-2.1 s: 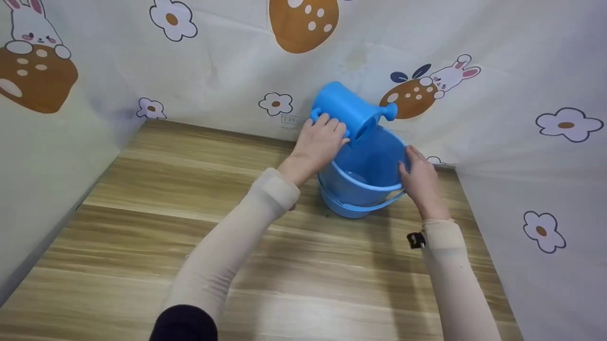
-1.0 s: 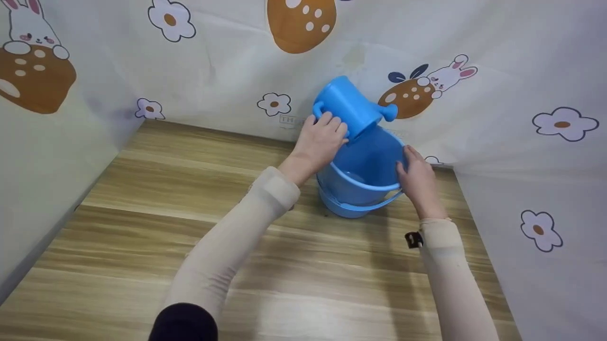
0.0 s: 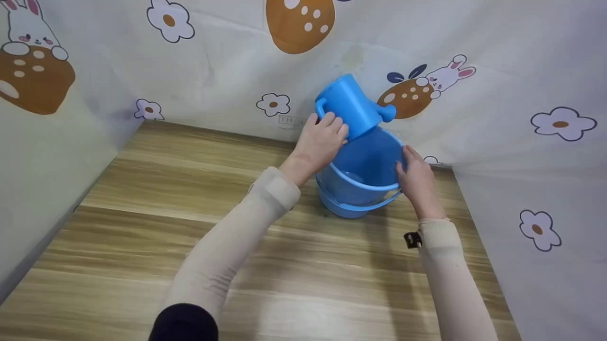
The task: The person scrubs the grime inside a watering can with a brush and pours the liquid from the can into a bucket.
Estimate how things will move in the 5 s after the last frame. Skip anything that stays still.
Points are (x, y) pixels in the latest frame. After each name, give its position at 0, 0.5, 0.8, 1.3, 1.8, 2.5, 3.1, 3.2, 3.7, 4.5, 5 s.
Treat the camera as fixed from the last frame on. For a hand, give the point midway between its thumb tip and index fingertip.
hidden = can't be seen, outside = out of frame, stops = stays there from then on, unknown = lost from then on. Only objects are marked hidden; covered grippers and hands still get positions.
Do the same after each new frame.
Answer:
blue watering can: (349, 107) (351, 106) (352, 105) (355, 105) (359, 105) (362, 104) stops
left hand: (341, 139) (342, 137) (342, 138) (345, 138) (348, 137) stops

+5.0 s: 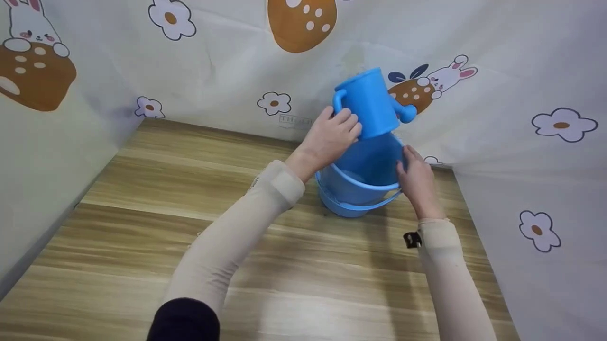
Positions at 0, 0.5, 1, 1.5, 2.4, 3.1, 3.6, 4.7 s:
blue watering can: (368, 104) (368, 104) (367, 105) (366, 106) (366, 110) (365, 111) (361, 111) (344, 112)

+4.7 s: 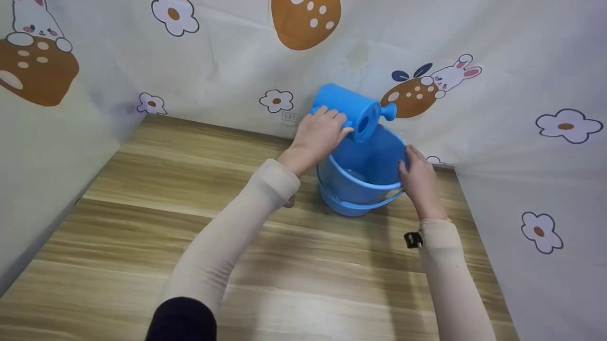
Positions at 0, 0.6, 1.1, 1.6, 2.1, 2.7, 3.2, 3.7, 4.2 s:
blue watering can: (347, 111) (337, 105) (326, 107) (313, 112) (304, 118) (288, 126) (273, 132) (258, 139) (243, 145)
left hand: (345, 131) (332, 121) (313, 115) (298, 117) (288, 122) (272, 129) (257, 135) (242, 141) (228, 147)

